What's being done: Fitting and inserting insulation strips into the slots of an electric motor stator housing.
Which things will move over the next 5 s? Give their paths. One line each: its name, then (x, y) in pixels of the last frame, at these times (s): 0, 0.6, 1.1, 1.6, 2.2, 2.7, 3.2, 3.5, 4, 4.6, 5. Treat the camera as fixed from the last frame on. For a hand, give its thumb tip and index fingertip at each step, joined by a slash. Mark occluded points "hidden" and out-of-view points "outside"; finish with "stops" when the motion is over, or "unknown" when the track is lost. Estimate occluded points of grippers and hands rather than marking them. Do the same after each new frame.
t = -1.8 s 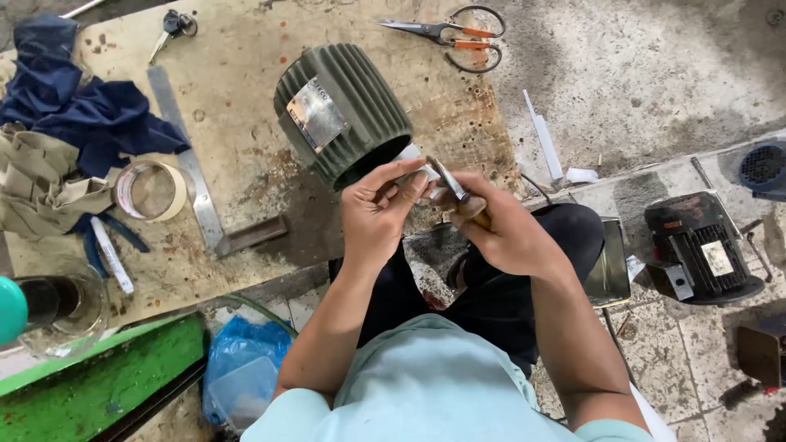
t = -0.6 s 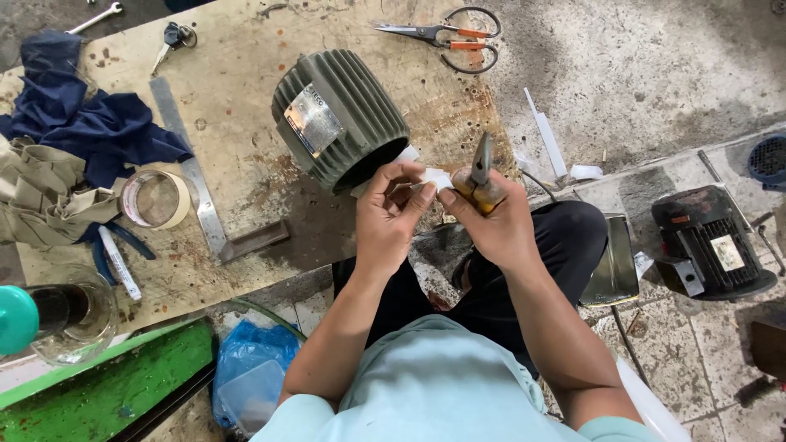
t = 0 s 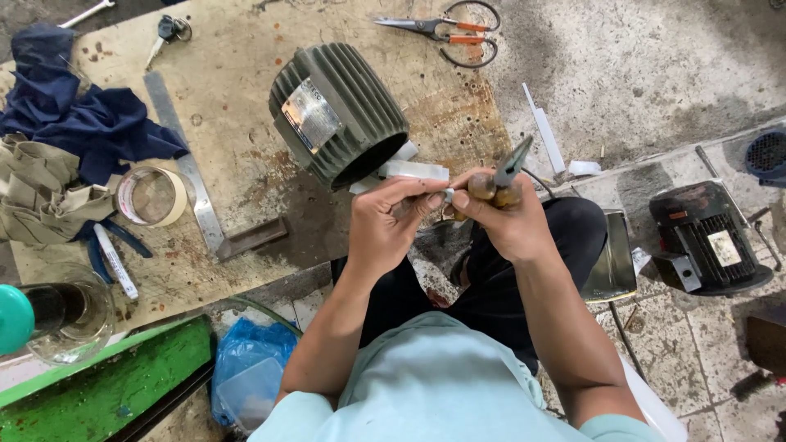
yellow-handled needle-nose pliers: (504, 178) (485, 196) (486, 196) (475, 186) (457, 201) (452, 190) (457, 127) stops
folded white insulation strip: (447, 195) (446, 189) (444, 188) (433, 175) (433, 174) (416, 176) (411, 176) (421, 187) (425, 185) (423, 182) (411, 181)
left hand: (442, 198)/(444, 185) (438, 197)/(446, 185) (439, 188)/(439, 182) (422, 175)/(424, 163) (427, 181)/(422, 162) (410, 175)/(406, 156) (415, 188)/(408, 153) (434, 195)/(429, 168) (425, 192)/(422, 178) (428, 192)/(423, 182) (403, 188)/(400, 171)
right hand: (446, 192)/(471, 218) (452, 182)/(455, 185) (449, 186)/(455, 200) (444, 193)/(450, 190) (442, 219)/(431, 192) (443, 200)/(442, 161) (429, 205)/(418, 188) (440, 190)/(434, 177) (425, 181)/(432, 176) (436, 183)/(421, 175) (416, 190)/(418, 180)

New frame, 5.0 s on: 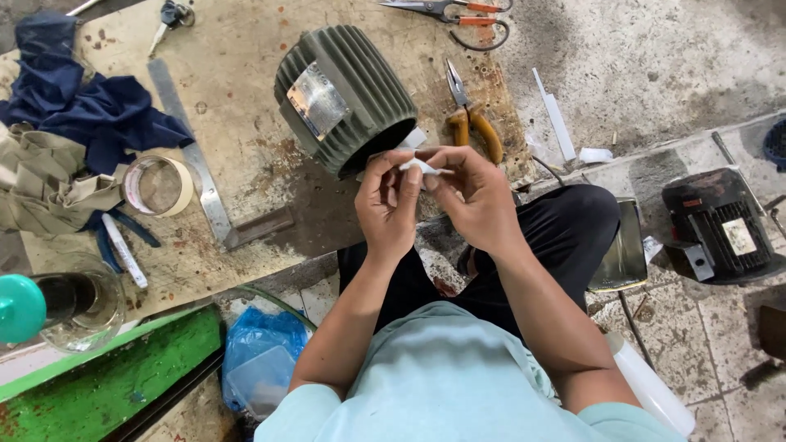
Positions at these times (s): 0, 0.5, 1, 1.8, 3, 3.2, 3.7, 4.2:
green finned motor stator housing: (345, 99) (345, 99) (345, 99) (345, 99) (345, 99) (349, 103) (371, 79) (373, 76)
folded white insulation strip: (420, 167) (437, 167) (430, 160) (422, 152) (408, 155) (416, 142) hidden hidden
left hand: (411, 174)/(408, 158) (437, 173)/(431, 156) (430, 169)/(427, 153) (415, 166)/(413, 149) (361, 161)/(256, 66) (356, 160)/(271, 63) (394, 126)/(336, 43) (398, 113)/(347, 48)
right hand: (426, 176)/(428, 166) (441, 160)/(439, 158) (440, 156)/(427, 152) (430, 152)/(430, 149) (416, 159)/(417, 152) (417, 156)/(415, 151) (389, 125)/(390, 121) (392, 121)/(396, 118)

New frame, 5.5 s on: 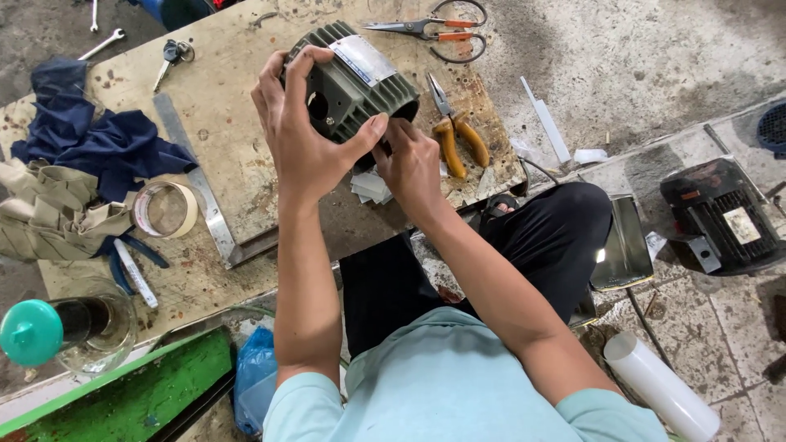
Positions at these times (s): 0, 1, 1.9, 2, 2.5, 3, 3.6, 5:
green finned motor stator housing: (351, 91) (350, 90) (326, 115) (316, 127) (308, 134) stops
left hand: (381, 119)/(328, 62) (381, 119)/(329, 59) (348, 165)/(278, 105) (347, 175)/(273, 122) (320, 186)/(263, 136) (528, 339)/(505, 317) (410, 190)/(388, 156) (386, 165)/(393, 155)
right hand: (374, 135)/(382, 128) (388, 116)/(391, 120) (416, 167)/(415, 154) (418, 161)/(417, 157) (415, 157)/(421, 146) (405, 172)/(411, 169) (415, 166)/(421, 158) (407, 156)/(402, 156)

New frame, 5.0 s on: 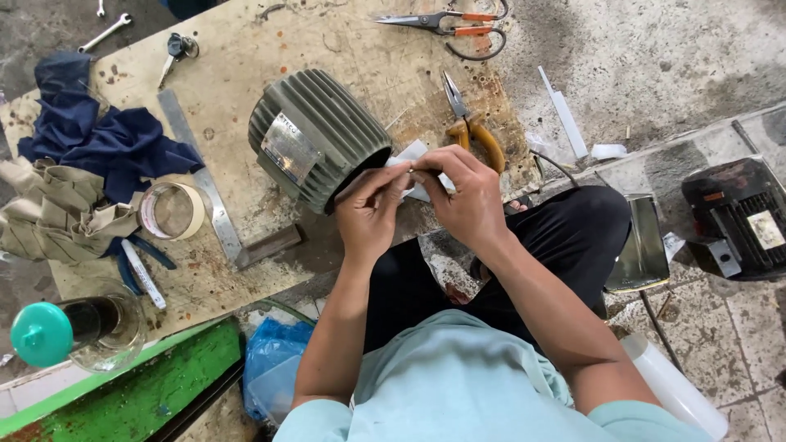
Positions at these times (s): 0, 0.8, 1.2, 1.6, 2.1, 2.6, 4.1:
yellow-handled needle-nose pliers: (469, 124) (469, 124) (469, 124) (458, 127) (438, 196) (440, 205) (454, 178)
folded white insulation strip: (411, 172) (404, 170) (402, 170) (403, 173) (410, 176) (407, 180) (422, 187)
left hand: (397, 176)/(405, 165) (401, 175)/(406, 174) (405, 180)/(406, 178) (396, 180)/(396, 164) (406, 186)/(400, 166) (413, 186)/(404, 168) (414, 186)/(419, 172)
right hand: (419, 165)/(415, 167) (419, 172)/(418, 174) (421, 179)/(414, 178) (460, 143)/(472, 105) (442, 216)/(426, 179) (443, 222)/(427, 194) (430, 187)/(437, 195)

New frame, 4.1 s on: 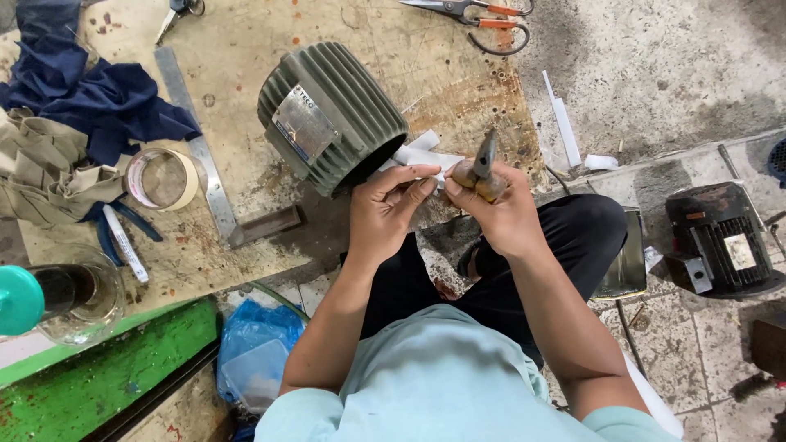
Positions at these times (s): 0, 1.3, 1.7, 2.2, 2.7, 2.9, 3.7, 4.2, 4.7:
yellow-handled needle-nose pliers: (483, 173) (466, 187) (466, 182) (457, 201) (463, 201) (462, 201) (481, 137) stops
folded white insulation strip: (438, 179) (434, 170) (427, 184) (427, 175) (436, 178) (435, 178) (415, 166) (424, 168) (428, 181)
left hand: (432, 178)/(437, 163) (430, 173)/(427, 163) (411, 170)/(418, 173) (425, 180)/(420, 162) (431, 185)/(426, 167) (433, 185)/(426, 169) (406, 175)/(409, 155) (425, 188)/(423, 157) (432, 192)/(422, 176)
right hand: (446, 179)/(452, 189) (442, 174)/(439, 172) (432, 198)/(439, 187) (444, 221)/(433, 189) (443, 219)/(430, 178) (449, 219)/(437, 176) (480, 163)/(485, 119) (438, 182)/(425, 185) (428, 179)/(431, 174)

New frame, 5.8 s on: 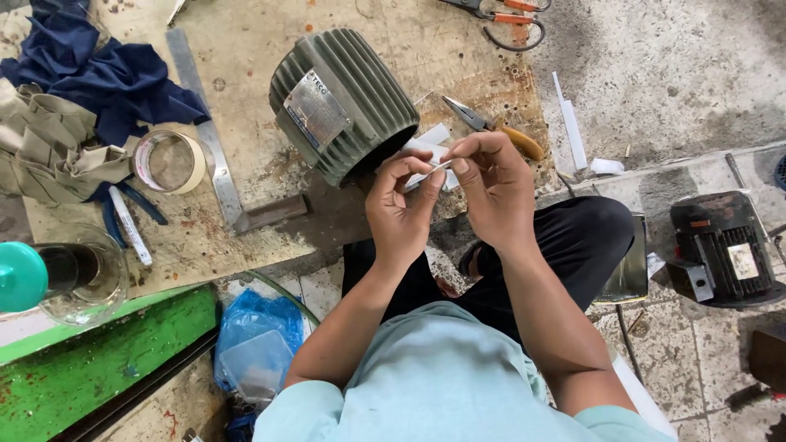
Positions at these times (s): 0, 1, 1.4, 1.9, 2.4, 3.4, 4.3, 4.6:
green finned motor stator housing: (344, 107) (344, 107) (344, 107) (344, 107) (344, 107) (425, 65) (434, 61) (433, 59)
left hand: (439, 171)/(430, 165) (436, 171)/(432, 156) (418, 165)/(416, 152) (426, 178)/(420, 158) (366, 174)/(288, 154) (478, 116)/outside (485, 105)/outside (482, 103)/outside
right hand: (461, 154)/(456, 153) (457, 162)/(437, 153) (424, 177)/(426, 157) (429, 187)/(432, 154) (438, 164)/(437, 152) (436, 125)/(442, 123) (427, 122)/(447, 114) (430, 123)/(448, 111)

